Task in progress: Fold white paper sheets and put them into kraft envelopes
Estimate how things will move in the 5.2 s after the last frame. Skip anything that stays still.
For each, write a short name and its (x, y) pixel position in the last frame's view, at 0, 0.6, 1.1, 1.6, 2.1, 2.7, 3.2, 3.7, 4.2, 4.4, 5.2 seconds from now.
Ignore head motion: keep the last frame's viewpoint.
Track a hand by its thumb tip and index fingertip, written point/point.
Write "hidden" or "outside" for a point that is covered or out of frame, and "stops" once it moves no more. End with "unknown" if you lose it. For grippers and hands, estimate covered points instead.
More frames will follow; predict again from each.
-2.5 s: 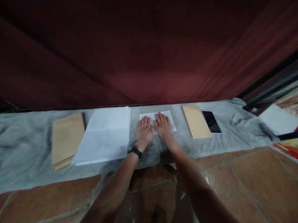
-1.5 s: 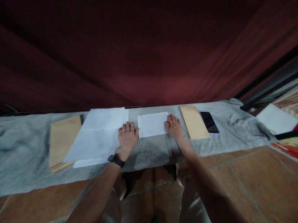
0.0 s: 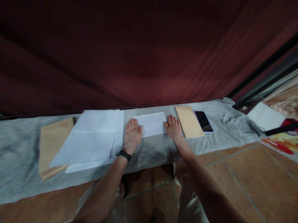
folded white paper: (150, 125) (150, 125) (150, 125) (150, 125) (150, 125) (152, 120) (158, 115) (146, 124) (150, 131) stops
left hand: (140, 127)/(135, 120) (149, 125)/(148, 118) (147, 124)/(147, 117) (147, 126)/(144, 118) (145, 129)/(141, 121) (148, 128)/(145, 120) (159, 125)/(156, 118) (144, 126)/(149, 125) (170, 146)/(173, 150) (161, 139)/(161, 130) (151, 132)/(150, 123)
right hand: (166, 123)/(169, 116) (151, 124)/(150, 119) (149, 122)/(148, 117) (157, 122)/(157, 116) (166, 123)/(168, 119) (166, 120)/(167, 122) (163, 115)/(157, 118) (159, 122)/(160, 121) (164, 128)/(163, 121) (164, 131)/(162, 123) (149, 125)/(146, 121)

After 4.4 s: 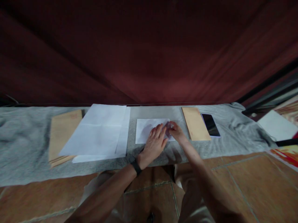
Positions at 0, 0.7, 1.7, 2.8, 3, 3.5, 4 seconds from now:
left hand: (167, 139)/(167, 129) (156, 131)/(155, 122) (152, 129)/(149, 120) (156, 130)/(154, 121) (155, 130)/(153, 122) (152, 130)/(148, 121) (151, 130)/(148, 121)
right hand: (169, 130)/(168, 123) (155, 124)/(152, 120) (161, 127)/(161, 120) (158, 129)/(156, 122) (158, 129)/(156, 122) (163, 128)/(163, 120) (166, 125)/(167, 118)

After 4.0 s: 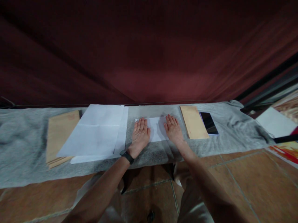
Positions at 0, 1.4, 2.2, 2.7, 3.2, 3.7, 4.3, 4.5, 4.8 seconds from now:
folded white paper: (154, 129) (154, 129) (154, 129) (154, 129) (154, 129) (155, 129) (161, 115) (159, 117) (159, 119)
left hand: (149, 129)/(146, 120) (149, 129)/(146, 121) (149, 129)/(146, 121) (155, 129)/(153, 120) (149, 129)/(145, 120) (147, 129)/(142, 121) (146, 123)/(143, 116) (147, 123)/(149, 125) (146, 125)/(144, 120)
right hand: (164, 124)/(165, 118) (163, 126)/(165, 119) (155, 126)/(155, 119) (157, 125)/(158, 118) (163, 125)/(166, 118) (169, 125)/(169, 123) (170, 119)/(170, 119) (165, 122)/(165, 120) (164, 124)/(164, 123)

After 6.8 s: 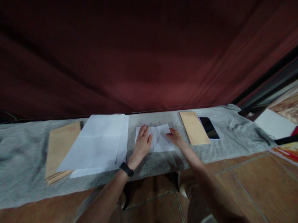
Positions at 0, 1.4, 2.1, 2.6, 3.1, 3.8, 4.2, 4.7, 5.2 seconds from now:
folded white paper: (155, 138) (154, 139) (154, 139) (155, 138) (160, 115) (153, 138) (153, 139) (155, 138) (155, 138)
left hand: (151, 135)/(151, 128) (146, 139)/(142, 129) (146, 138)/(141, 130) (147, 139)/(141, 130) (138, 128)/(134, 120) (155, 146)/(156, 141) (161, 137)/(164, 133) (150, 152)/(151, 141) (147, 151)/(145, 154)
right hand: (166, 135)/(166, 134) (163, 134)/(164, 126) (163, 137)/(164, 128) (168, 135)/(167, 135) (172, 129)/(168, 127) (160, 154)/(152, 150) (157, 155)/(150, 152) (163, 151)/(157, 151) (167, 149)/(165, 151)

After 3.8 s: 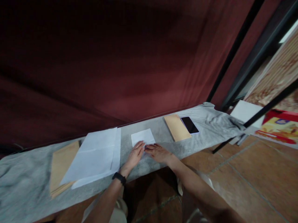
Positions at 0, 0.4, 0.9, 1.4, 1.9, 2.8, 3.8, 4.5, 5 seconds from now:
left hand: (144, 149)/(146, 145) (150, 140)/(153, 137) (140, 154)/(141, 145) (137, 153)/(137, 157) (136, 148)/(135, 149) (134, 144)/(135, 148) (132, 142)/(132, 145) (133, 143)/(132, 144) (132, 142)/(130, 141)
right hand: (150, 156)/(143, 153) (148, 156)/(142, 155) (152, 153)/(147, 153) (155, 150)/(154, 152) (153, 143)/(156, 146) (153, 137)/(154, 139) (152, 136)/(154, 135) (142, 140)/(142, 136) (141, 144)/(142, 137)

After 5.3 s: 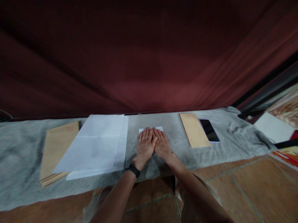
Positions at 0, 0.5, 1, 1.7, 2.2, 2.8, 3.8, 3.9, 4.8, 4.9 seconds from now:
folded white paper: (151, 136) (151, 136) (151, 136) (156, 130) (148, 130) (151, 141) stops
left hand: (155, 138)/(152, 130) (151, 140)/(146, 131) (147, 141)/(142, 132) (155, 142)/(152, 130) (148, 133)/(149, 133) (140, 141)/(140, 133) (156, 141)/(152, 132) (154, 141)/(150, 132) (150, 143)/(145, 133) (148, 143)/(145, 134)
right hand: (154, 141)/(151, 132) (158, 137)/(160, 128) (164, 135)/(164, 130) (163, 129)/(163, 133) (157, 135)/(156, 135) (164, 136)/(162, 131) (153, 146)/(149, 135) (155, 144)/(151, 134) (159, 142)/(160, 132) (154, 145)/(152, 135)

